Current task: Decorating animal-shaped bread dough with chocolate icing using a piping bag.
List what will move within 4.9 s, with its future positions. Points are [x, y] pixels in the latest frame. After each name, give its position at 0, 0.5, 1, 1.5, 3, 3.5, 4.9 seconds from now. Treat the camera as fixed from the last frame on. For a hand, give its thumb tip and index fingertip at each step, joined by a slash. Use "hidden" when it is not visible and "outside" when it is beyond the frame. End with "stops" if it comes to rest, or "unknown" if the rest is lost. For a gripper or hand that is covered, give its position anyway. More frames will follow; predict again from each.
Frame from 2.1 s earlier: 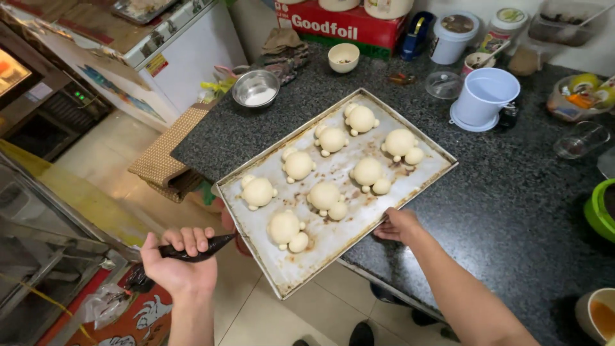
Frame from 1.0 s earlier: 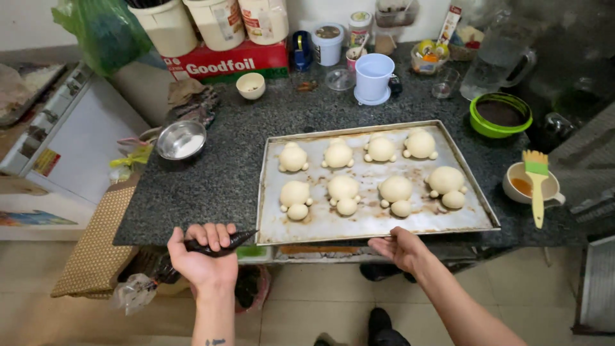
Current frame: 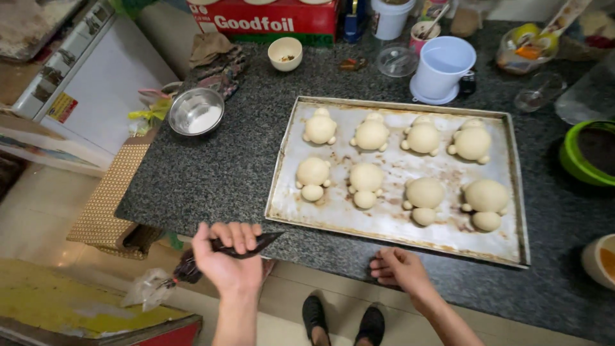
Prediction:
piping bag of chocolate icing: [206, 252] [218, 223] [240, 223] [241, 220] stops
left hand: [202, 225]/[221, 246] [217, 199]/[240, 215] [237, 207]/[265, 209] [242, 204]/[268, 208] [245, 201]/[270, 210] [251, 201]/[274, 209] [251, 201]/[275, 208]
right hand: [385, 251]/[376, 259] [302, 222]/[296, 220] [296, 212]/[288, 221] [300, 211]/[290, 221] [299, 209]/[292, 221] [307, 214]/[299, 224] [305, 210]/[300, 226]

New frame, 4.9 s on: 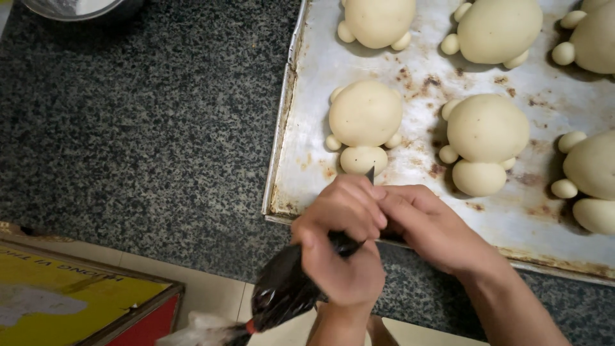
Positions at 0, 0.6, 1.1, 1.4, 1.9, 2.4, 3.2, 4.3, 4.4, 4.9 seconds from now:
piping bag of chocolate icing: [294, 275] [276, 264] [279, 257] [279, 254] [275, 254] [269, 258] [262, 261] [256, 244] stops
left hand: [308, 230]/[362, 238] [278, 218]/[333, 237] [284, 211]/[338, 227] [286, 208]/[339, 226] [282, 208]/[336, 224] [275, 209]/[328, 225] [269, 210]/[323, 218] [260, 190]/[322, 212] [264, 190]/[322, 210] [267, 188]/[322, 210]
right hand: [381, 198]/[371, 226] [370, 205]/[369, 234] [372, 200]/[369, 233] [371, 199]/[368, 232] [370, 199]/[368, 233] [363, 202]/[366, 234] [355, 196]/[359, 226] [362, 192]/[351, 219] [360, 188]/[355, 223] [359, 187]/[351, 221]

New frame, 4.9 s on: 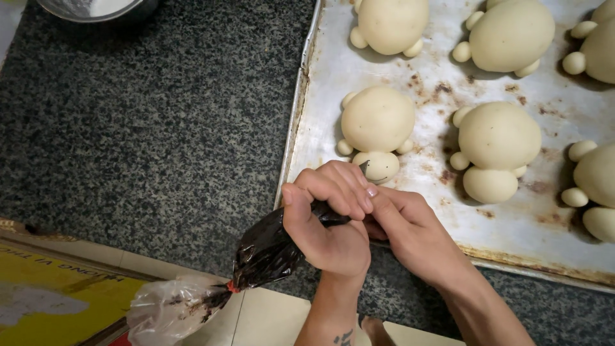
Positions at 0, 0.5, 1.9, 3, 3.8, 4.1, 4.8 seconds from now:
piping bag of chocolate icing: [276, 245] [273, 254] [288, 250] outside [454, 289] stops
left hand: [285, 188]/[338, 211] [290, 201]/[347, 220] [308, 194]/[364, 213] [474, 280]/[530, 291] [462, 235]/[512, 247] [464, 236]/[514, 248] [468, 233]/[517, 248]
right hand: [371, 191]/[362, 226] [381, 198]/[372, 228] [386, 200]/[369, 221] [490, 236]/[458, 237] [480, 222]/[466, 246] stops

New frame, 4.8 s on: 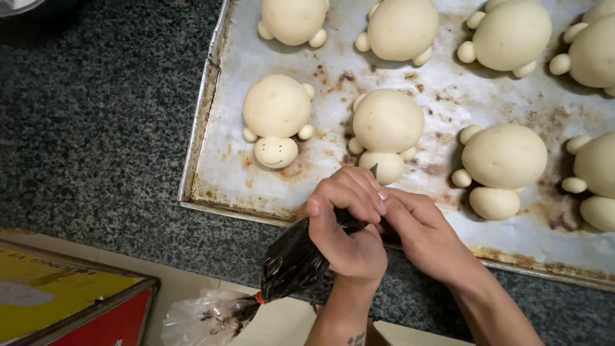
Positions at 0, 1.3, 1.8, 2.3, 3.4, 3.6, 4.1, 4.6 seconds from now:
piping bag of chocolate icing: [299, 253] [312, 247] [297, 265] [291, 253] [294, 246] [292, 247] [288, 249] [287, 248]
left hand: [312, 203]/[363, 216] [331, 194]/[378, 215] [308, 216]/[361, 227] [302, 204]/[353, 224] [308, 196]/[356, 217] [307, 197]/[354, 218] [300, 197]/[349, 218] [297, 196]/[346, 214]
right hand: [382, 200]/[370, 222] [393, 198]/[379, 220] [390, 199]/[382, 229] [381, 202]/[373, 227] [385, 199]/[376, 225] [384, 197]/[375, 225] [378, 197]/[369, 222] [375, 196]/[367, 220]

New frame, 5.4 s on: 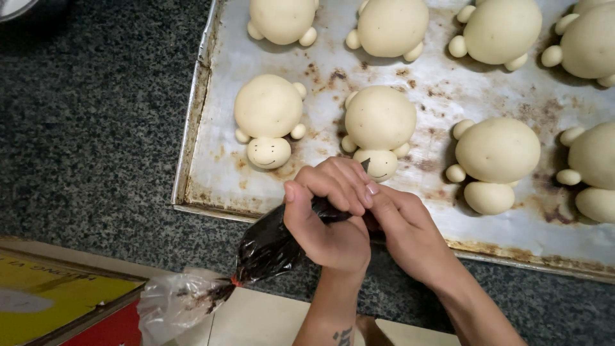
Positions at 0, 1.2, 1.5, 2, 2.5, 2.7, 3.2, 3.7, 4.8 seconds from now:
piping bag of chocolate icing: [277, 240] [275, 244] [286, 225] [289, 220] [290, 221] [291, 224] [328, 331] outside [510, 336]
left hand: [289, 186]/[340, 207] [288, 189]/[342, 208] [313, 169]/[357, 199] [320, 158]/[366, 199] [321, 156]/[367, 198] [320, 157]/[367, 199] [337, 266]/[407, 297] outside [528, 275]/[558, 291]
right hand: [371, 191]/[351, 212] [374, 188]/[358, 217] [375, 187]/[360, 211] [374, 188]/[365, 221] [375, 185]/[368, 223] [378, 185]/[370, 223] [434, 232]/[397, 235] [536, 275]/[504, 254] [498, 243]/[491, 262]

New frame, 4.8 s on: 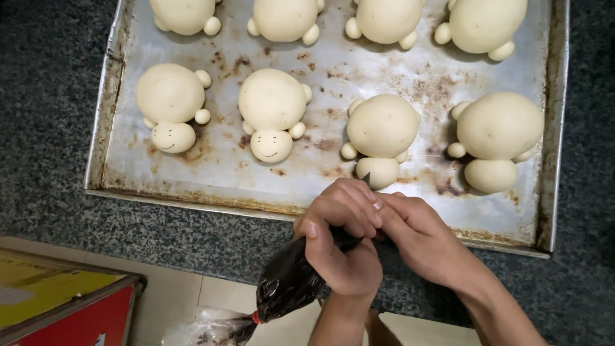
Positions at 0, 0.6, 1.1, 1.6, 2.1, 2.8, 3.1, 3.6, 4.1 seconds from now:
piping bag of chocolate icing: [295, 272] [297, 271] [299, 266] [309, 268] [312, 264] [312, 262] [299, 280] [290, 262] [293, 257]
left hand: [313, 221]/[357, 238] [317, 216]/[361, 236] [321, 210]/[366, 231] [333, 217]/[378, 238] [336, 210]/[378, 233] [338, 207]/[381, 229] [317, 228]/[368, 245] [302, 213]/[351, 234] [308, 206]/[355, 231]
right hand: [373, 209]/[369, 227] [376, 207]/[372, 228] [376, 204]/[374, 229] [394, 207]/[380, 225] [394, 206]/[372, 217] [393, 203]/[380, 226] [389, 208]/[383, 235] [380, 212]/[378, 233] [382, 208]/[377, 230]

